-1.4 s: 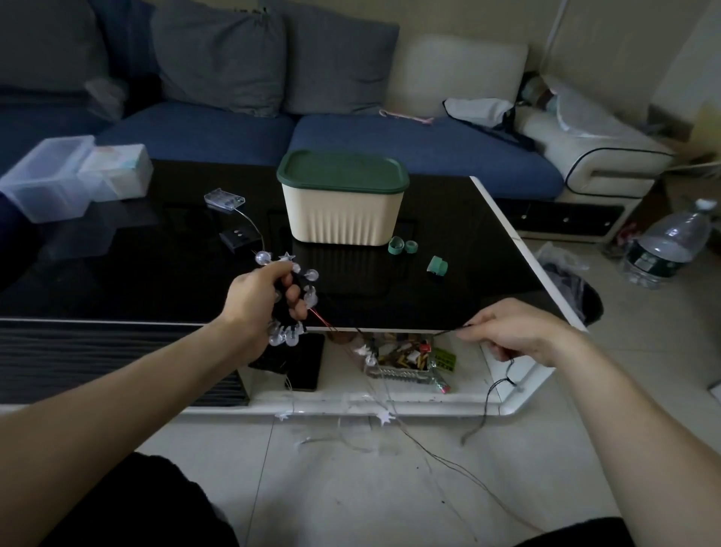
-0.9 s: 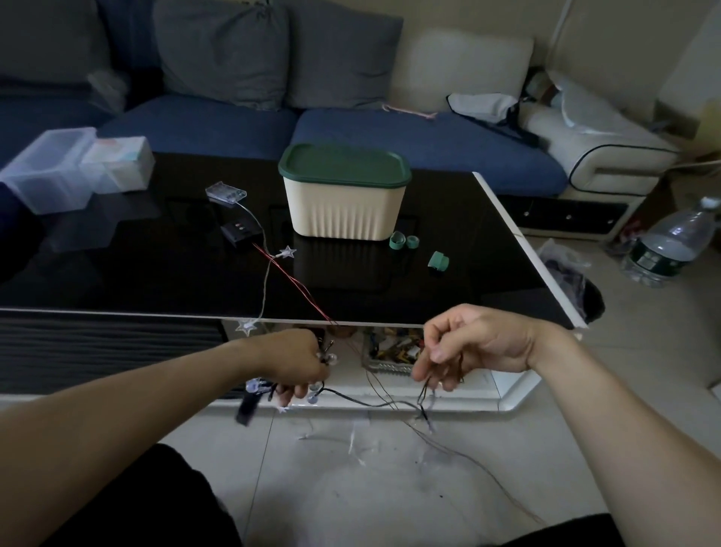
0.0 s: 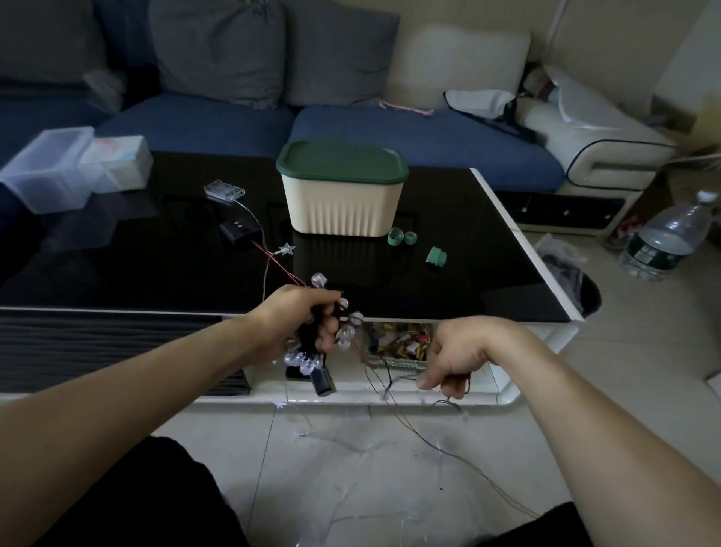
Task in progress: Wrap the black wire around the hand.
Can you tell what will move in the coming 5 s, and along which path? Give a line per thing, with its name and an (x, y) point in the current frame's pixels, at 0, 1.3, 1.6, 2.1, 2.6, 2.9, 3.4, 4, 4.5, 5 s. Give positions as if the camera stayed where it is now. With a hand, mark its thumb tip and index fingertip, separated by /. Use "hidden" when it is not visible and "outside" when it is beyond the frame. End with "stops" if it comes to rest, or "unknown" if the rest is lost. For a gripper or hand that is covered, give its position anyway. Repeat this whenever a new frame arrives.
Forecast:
black wire string lights with clear globe bulbs: (315, 333) (314, 316) (308, 316) (306, 319) (325, 342) (324, 337) (334, 342) (344, 348) (340, 362) (319, 333)
left hand: (338, 296)/(328, 313) (334, 279)/(327, 302) (313, 274)/(308, 284) (314, 276)/(313, 287) (352, 304)/(354, 323) (361, 310)/(354, 327) (351, 345)/(364, 340) (353, 368)/(369, 354) (377, 372)/(357, 377) (348, 305)/(334, 320)
right hand: (417, 385)/(432, 385) (371, 294)/(374, 311) (370, 316)/(374, 333) (349, 358)/(351, 359) (352, 344)/(346, 350) (353, 347)/(354, 343) (348, 348)/(344, 344) (364, 349)/(363, 341) (380, 355)/(367, 327) (372, 330)/(369, 323)

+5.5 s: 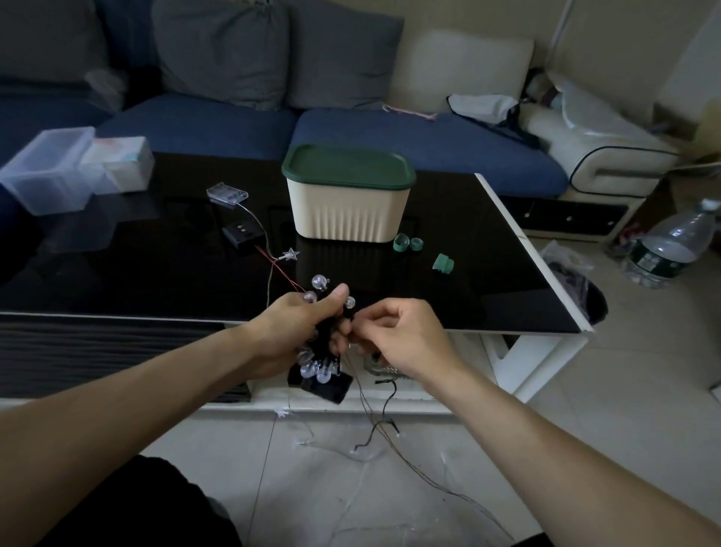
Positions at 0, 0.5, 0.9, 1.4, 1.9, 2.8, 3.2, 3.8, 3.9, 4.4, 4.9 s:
black wire string lights with clear globe bulbs: (324, 336) (320, 343) (319, 329) (306, 310) (312, 318) (336, 351) (341, 357) (337, 339) (335, 332) (323, 325) (313, 319)
left hand: (351, 290)/(350, 327) (356, 307)/(354, 331) (342, 286)/(352, 305) (306, 263)/(304, 277) (331, 280)/(351, 297) (378, 336)/(378, 350) (379, 368)/(355, 379) (360, 310)/(377, 330) (351, 299)/(371, 309) (337, 291)/(347, 297) (323, 278)/(321, 286)
right hand: (352, 322)/(353, 323) (357, 306)/(354, 296) (353, 312)/(351, 316) (373, 304)/(380, 343) (328, 358)/(331, 359) (356, 335)/(369, 313) (368, 356)/(364, 329) (362, 329)/(365, 308) (356, 325)/(361, 299) (343, 328)/(347, 294) (368, 293)/(378, 312)

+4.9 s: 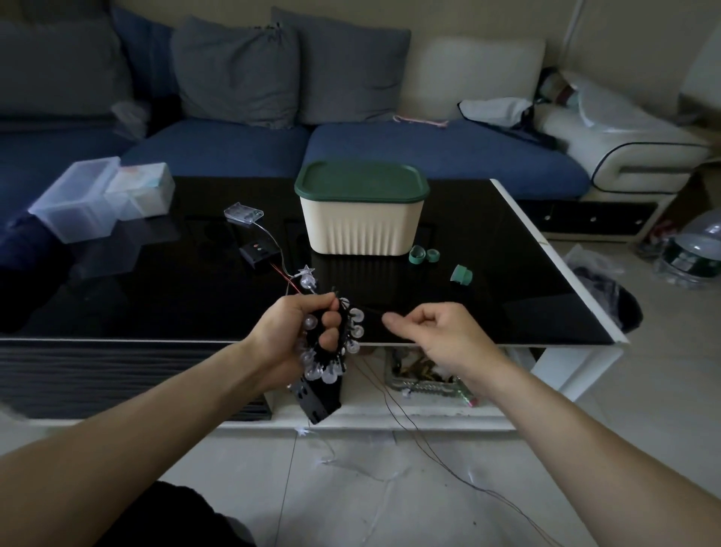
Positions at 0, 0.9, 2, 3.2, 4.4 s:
black wire string lights with clear globe bulbs: (329, 341) (333, 338) (311, 323) (355, 391) (341, 394)
left hand: (338, 298)/(336, 307) (348, 295)/(354, 308) (312, 276)/(308, 294) (392, 365)/(359, 390) (370, 374)/(364, 382)
right hand: (384, 312)/(395, 331) (351, 339)/(356, 345) (371, 341)/(378, 355) (391, 351)/(407, 352) (345, 405)/(339, 413)

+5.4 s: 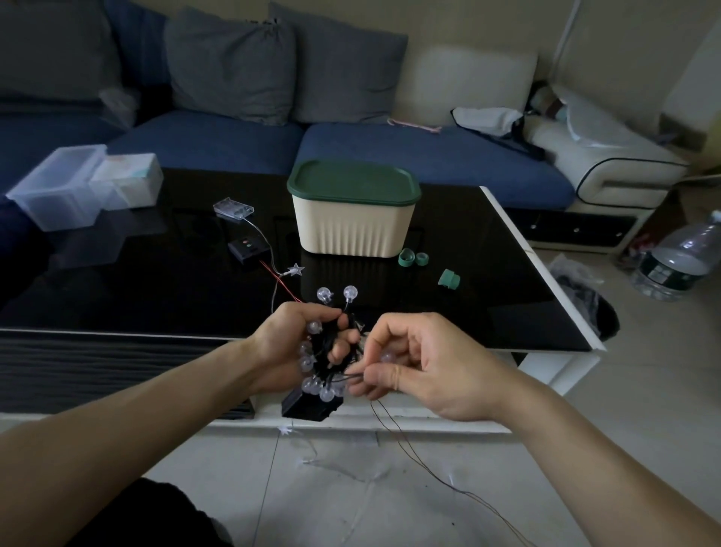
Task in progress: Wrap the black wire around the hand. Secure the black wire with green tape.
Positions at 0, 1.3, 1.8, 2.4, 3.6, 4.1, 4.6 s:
black wire string lights with clear globe bulbs: (328, 350) (347, 368) (335, 384) (358, 368) (363, 308) (358, 303) (351, 304)
green tape roll: (449, 279) (449, 279) (449, 279) (441, 287) (407, 315) (397, 319) (419, 323)
left hand: (343, 316)/(345, 327) (380, 343)/(370, 371) (381, 360)/(351, 389) (388, 343)/(373, 369) (386, 314)/(393, 333) (379, 312)/(373, 321) (374, 309)/(364, 314)
right hand: (366, 373)/(366, 367) (361, 368)/(353, 290) (387, 328)/(375, 309) (431, 294)/(435, 279) (417, 313)/(422, 312) (389, 316)/(395, 313) (401, 312)/(385, 318)

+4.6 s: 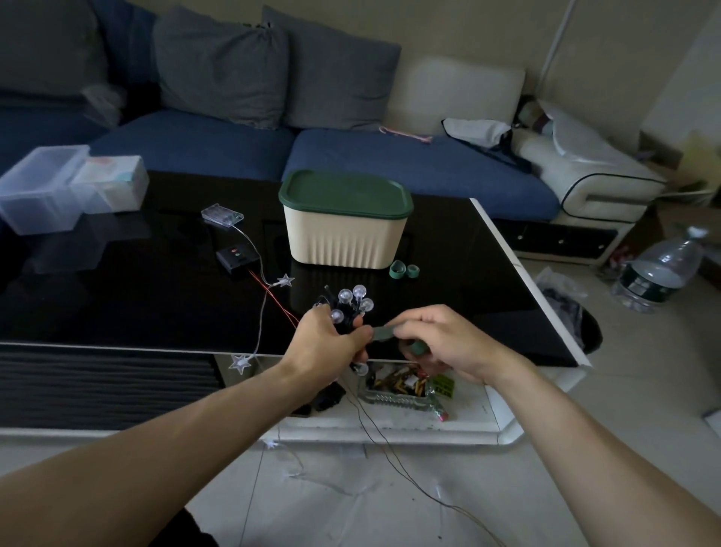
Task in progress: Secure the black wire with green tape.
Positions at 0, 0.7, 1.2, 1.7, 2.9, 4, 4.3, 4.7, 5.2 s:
black wire string lights with clear globe bulbs: (344, 321) (361, 339) (368, 340) (364, 342) (369, 340) (366, 338) (359, 342) (360, 340) (349, 348)
green tape roll: (412, 344) (421, 313) (419, 322) (415, 348) (428, 349) (421, 355) (402, 361) (419, 352) (403, 362)
left hand: (366, 327)/(357, 332) (365, 335)/(386, 331) (363, 358)/(394, 336) (351, 354)/(378, 333) (374, 316)/(388, 332) (373, 325)/(373, 341) (370, 329)/(380, 340) (369, 315)/(378, 333) (348, 315)/(351, 338)
right hand: (394, 331)/(377, 336) (396, 310)/(403, 314) (381, 314)/(379, 327) (379, 321)/(373, 331) (373, 314)/(378, 330) (376, 319)/(377, 341) (362, 308)/(362, 342) (365, 332)/(375, 337) (354, 335)/(374, 343)

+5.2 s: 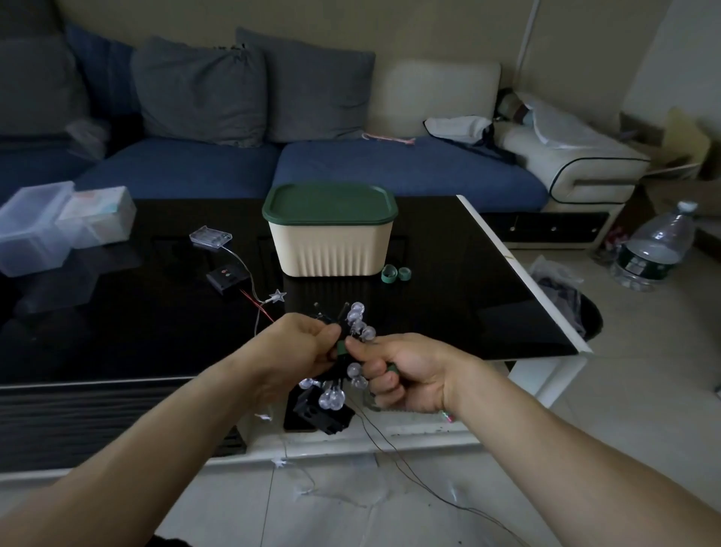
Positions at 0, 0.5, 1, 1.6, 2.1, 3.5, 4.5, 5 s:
black wire string lights with clear globe bulbs: (341, 359) (344, 350) (343, 348) (350, 343) (363, 334) (361, 336) (348, 325) (352, 324)
green tape roll: (392, 369) (383, 362) (373, 364) (379, 356) (400, 349) (415, 347) (400, 351) (393, 365)
left hand: (338, 325)/(343, 348) (346, 314)/(347, 331) (339, 320)/(327, 349) (343, 314)/(337, 331) (352, 293)/(344, 312) (363, 323)/(367, 344) (351, 330)/(357, 346) (352, 328)/(355, 349)
right hand: (345, 345)/(365, 352) (345, 332)/(358, 343) (339, 336)/(344, 344) (345, 330)/(352, 334) (367, 322)/(365, 327) (365, 327)/(375, 342) (372, 325)/(363, 338) (363, 336)/(365, 361)

